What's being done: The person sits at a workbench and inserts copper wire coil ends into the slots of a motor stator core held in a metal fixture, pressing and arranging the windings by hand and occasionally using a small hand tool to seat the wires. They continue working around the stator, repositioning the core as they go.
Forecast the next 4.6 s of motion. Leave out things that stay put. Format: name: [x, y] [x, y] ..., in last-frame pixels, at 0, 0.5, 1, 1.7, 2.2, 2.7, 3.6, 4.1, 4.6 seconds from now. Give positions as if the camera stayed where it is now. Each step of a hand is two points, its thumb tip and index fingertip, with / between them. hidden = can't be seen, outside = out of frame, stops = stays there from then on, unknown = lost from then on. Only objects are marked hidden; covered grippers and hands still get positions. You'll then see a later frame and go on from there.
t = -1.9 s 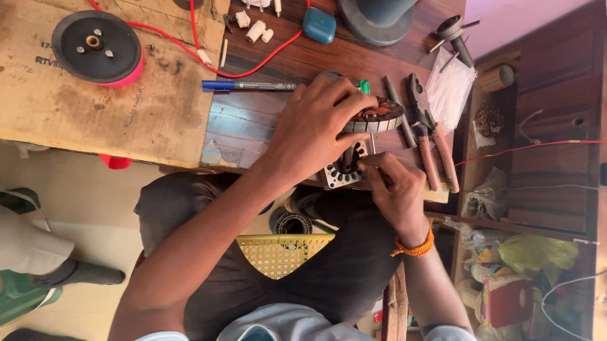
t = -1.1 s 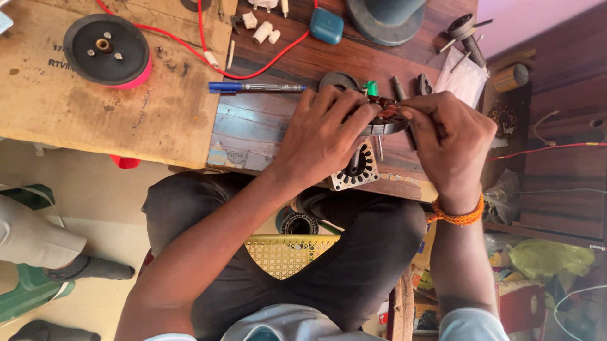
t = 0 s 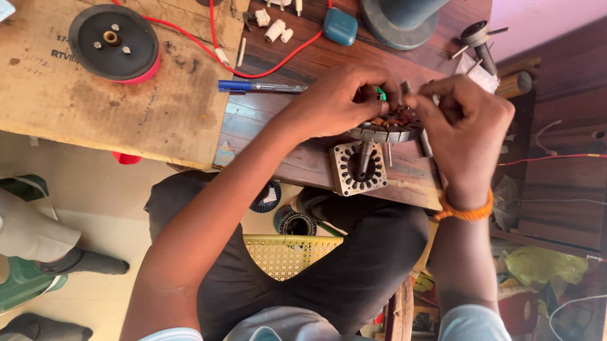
round stator core with copper windings and shaft: [383, 126] [381, 124] [381, 123] [384, 120] [385, 120] [384, 120] [379, 119] [375, 118] [358, 122]
left hand: [388, 109]/[395, 100] [376, 114]/[389, 105] [381, 113]/[389, 105] [365, 140]/[385, 115] [362, 136]/[381, 113] [365, 140]/[383, 115] [369, 137]/[372, 116] [380, 137]/[366, 113] [358, 105]/[373, 96]
right hand: [412, 89]/[425, 95] [390, 144]/[401, 139] [372, 169]/[367, 164] [422, 154]/[422, 148] [418, 121]/[422, 119] [413, 128]/[413, 123] [414, 121]/[411, 115] [385, 76]/[393, 69] [378, 108]/[393, 104]

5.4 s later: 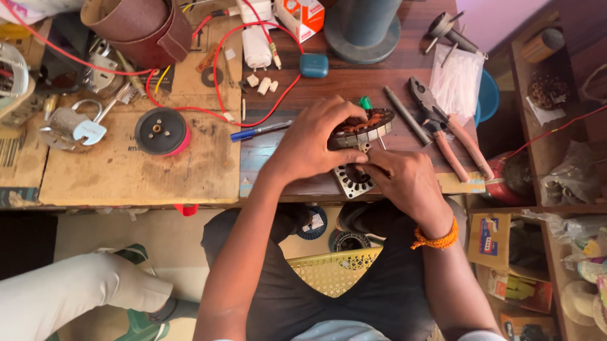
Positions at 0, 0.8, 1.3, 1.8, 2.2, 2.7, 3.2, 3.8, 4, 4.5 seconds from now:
round stator core with copper windings and shaft: [361, 128] [349, 126] [347, 125] [348, 132] [351, 135] [361, 132] [367, 129] [359, 127] [360, 130] [361, 132]
left hand: [365, 158]/[360, 119] [350, 148]/[353, 119] [343, 145]/[350, 117] [336, 159]/[347, 130] [344, 162]/[353, 130] [353, 156]/[357, 122] [359, 145]/[359, 120] [367, 122]/[346, 102] [361, 114]/[359, 102] [350, 125]/[357, 124]
right hand: [361, 167]/[368, 164] [355, 168]/[351, 164] [358, 169]/[354, 164] [366, 181]/[361, 175] [371, 189]/[364, 181] [386, 175]/[385, 168] [399, 143]/[405, 141] [361, 101]/[366, 92] [363, 97]/[378, 90] [371, 151]/[371, 143]

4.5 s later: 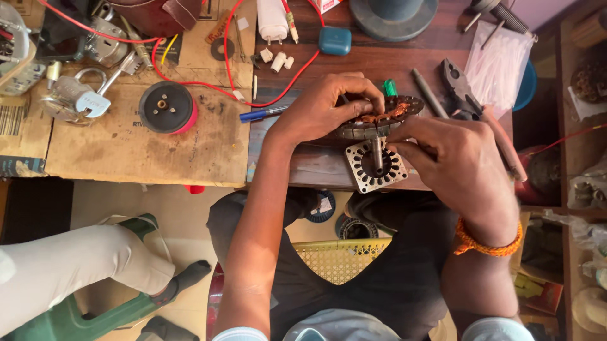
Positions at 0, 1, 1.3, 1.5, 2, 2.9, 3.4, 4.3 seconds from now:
left hand: [369, 110]/[377, 109] [382, 104]/[381, 112] [392, 148]/[379, 107] [399, 141]/[389, 106] [380, 137]/[384, 107] [399, 96]/[393, 86] [383, 110]/[388, 107] [383, 136]/[386, 106]
right hand: [390, 142]/[392, 134] [381, 170]/[379, 166] [380, 178]/[376, 172] [423, 173]/[421, 166] [432, 130]/[430, 123] [409, 71]/[415, 65] [401, 124]/[408, 112] [438, 139]/[438, 132]

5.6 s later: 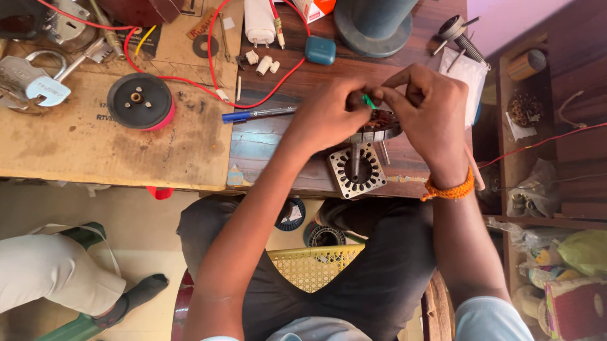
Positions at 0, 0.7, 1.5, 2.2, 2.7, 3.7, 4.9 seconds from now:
left hand: [368, 111]/[370, 98] [353, 121]/[363, 116] [370, 150]/[363, 116] [362, 147]/[364, 110] [371, 112]/[371, 105] [362, 119]/[367, 118] [354, 146]/[367, 117]
right hand: [382, 88]/[391, 83] [363, 146]/[367, 137] [374, 172]/[373, 167] [402, 108]/[405, 106] [386, 86]/[395, 83] [378, 152]/[374, 149] [412, 131]/[411, 125]

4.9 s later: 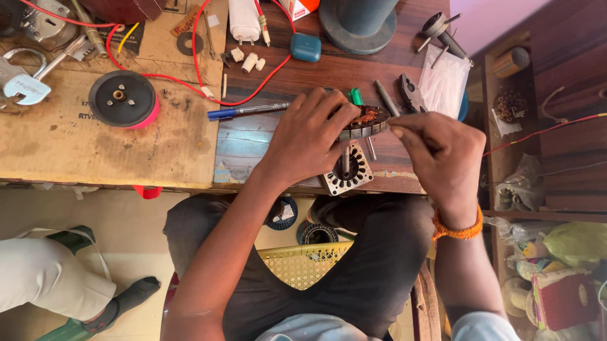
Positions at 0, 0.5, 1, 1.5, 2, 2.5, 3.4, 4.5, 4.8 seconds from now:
left hand: [342, 143]/[354, 113] [351, 146]/[357, 114] [368, 102]/[357, 75] [346, 118]/[354, 113] [354, 160]/[349, 115] [352, 144]/[360, 116] [363, 142]/[357, 116] [363, 117]/[371, 107] [348, 122]/[357, 114]
right hand: [397, 127]/[397, 121] [394, 107]/[395, 102] [367, 82]/[372, 75] [359, 140]/[362, 131] [356, 158]/[361, 157] [375, 151]/[374, 147] [414, 147]/[410, 141] [372, 102]/[376, 93] [360, 138]/[366, 130]

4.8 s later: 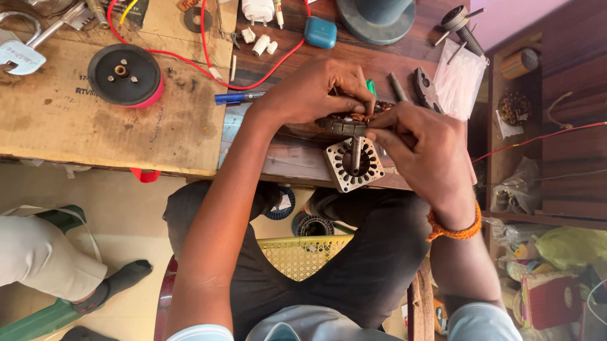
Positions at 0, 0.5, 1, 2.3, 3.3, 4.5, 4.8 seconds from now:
left hand: [358, 115]/[368, 106] [361, 114]/[369, 105] [366, 144]/[376, 109] [385, 97]/[368, 82] [368, 111]/[379, 104] [365, 135]/[377, 103] [364, 133]/[375, 109]
right hand: [371, 132]/[378, 124] [357, 154]/[357, 149] [374, 148]/[376, 147] [393, 82]/[403, 85] [383, 140]/[389, 138] [379, 144]/[383, 145] [401, 140]/[404, 133]

